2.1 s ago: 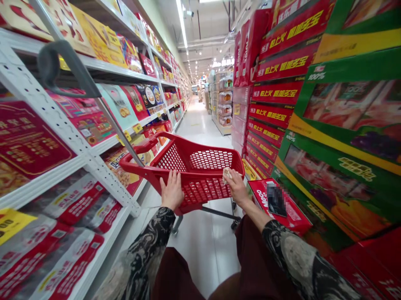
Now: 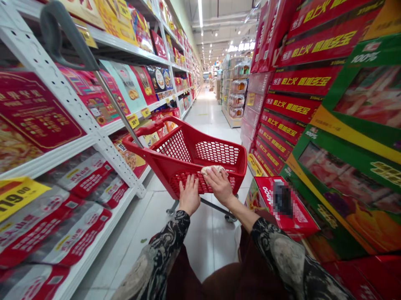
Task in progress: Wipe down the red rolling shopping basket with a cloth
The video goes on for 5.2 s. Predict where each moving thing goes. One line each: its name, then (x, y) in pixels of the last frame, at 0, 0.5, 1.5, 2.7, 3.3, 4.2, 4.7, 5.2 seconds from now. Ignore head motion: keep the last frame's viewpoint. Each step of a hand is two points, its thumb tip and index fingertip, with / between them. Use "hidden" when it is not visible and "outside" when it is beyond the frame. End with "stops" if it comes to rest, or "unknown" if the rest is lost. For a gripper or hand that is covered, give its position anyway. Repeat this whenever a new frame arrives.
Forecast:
red rolling shopping basket: (194, 164) (193, 164) (202, 167) (201, 168) (201, 167) (198, 165) (193, 164) (192, 162)
small white cloth: (211, 172) (207, 188) (207, 186) (187, 178) (180, 177) (158, 165) (179, 155) (198, 169)
left hand: (198, 193)/(198, 178) (186, 182)/(188, 165) (188, 188)/(192, 170) (172, 198)/(171, 181) (165, 199)/(163, 181) (152, 201)/(148, 184) (155, 180)/(154, 163) (181, 178)/(184, 162)
right hand: (211, 183)/(203, 177) (212, 195)/(201, 191) (209, 192)/(201, 188) (187, 187)/(179, 183) (177, 186)/(168, 183) (154, 177)/(145, 175) (170, 164)/(162, 159) (202, 179)/(194, 174)

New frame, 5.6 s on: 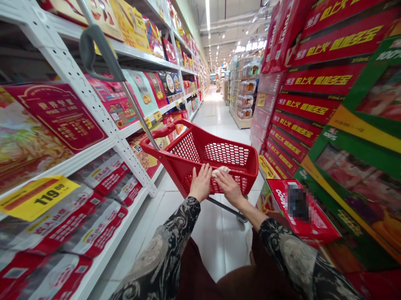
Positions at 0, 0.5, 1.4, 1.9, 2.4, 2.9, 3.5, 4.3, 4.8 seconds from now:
red rolling shopping basket: (206, 163) (205, 161) (205, 165) (212, 165) (214, 167) (213, 167) (210, 170) (208, 172) (208, 172)
small white cloth: (220, 172) (237, 170) (250, 188) (257, 168) (239, 167) (233, 164) (228, 166) (217, 162) (198, 166)
left hand: (208, 182)/(212, 168) (207, 179)/(210, 164) (214, 178)/(215, 167) (214, 177)/(215, 164) (212, 177)/(212, 164) (213, 177)/(213, 162) (212, 184)/(212, 168) (208, 181)/(212, 164) (186, 177)/(170, 152)
right hand: (222, 184)/(214, 180) (238, 179)/(230, 173) (253, 197)/(244, 187) (262, 178)/(257, 165) (240, 173)/(233, 164) (235, 170)/(227, 159) (233, 173)/(225, 163) (222, 167)/(214, 161) (201, 173)/(192, 164)

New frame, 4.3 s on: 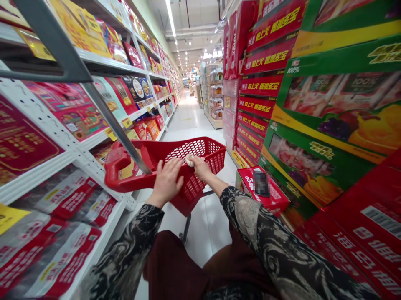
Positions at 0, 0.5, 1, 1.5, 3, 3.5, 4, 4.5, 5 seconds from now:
red rolling shopping basket: (182, 169) (179, 168) (179, 171) (181, 172) (186, 167) (189, 163) (189, 163) (190, 163) (192, 162)
small white cloth: (190, 159) (170, 165) (166, 146) (132, 138) (180, 170) (188, 173) (191, 181) (191, 189) (191, 181)
left hand: (180, 176)/(182, 161) (158, 175)/(139, 154) (141, 177)/(133, 154) (145, 188)/(132, 166) (160, 184)/(157, 169) (156, 189)/(134, 174) (180, 198)/(175, 179) (183, 196)/(178, 176) (187, 196)/(183, 177)
right hand: (195, 163)/(187, 159) (174, 171)/(164, 163) (176, 152)/(162, 142) (143, 158)/(127, 157) (181, 175)/(174, 168) (191, 183)/(184, 177) (195, 187)/(188, 183) (195, 194)/(187, 191) (194, 189)/(186, 183)

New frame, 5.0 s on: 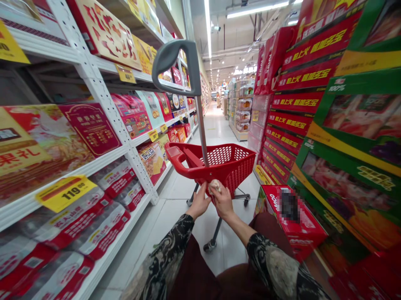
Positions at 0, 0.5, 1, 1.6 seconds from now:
small white cloth: (214, 187) (215, 163) (227, 162) (224, 169)
left hand: (209, 199)/(207, 181) (193, 174)/(193, 163) (200, 179)/(198, 172) (215, 179)/(209, 162)
right hand: (216, 194)/(209, 188) (216, 170)/(211, 161) (228, 168)/(224, 161) (227, 178)/(221, 168)

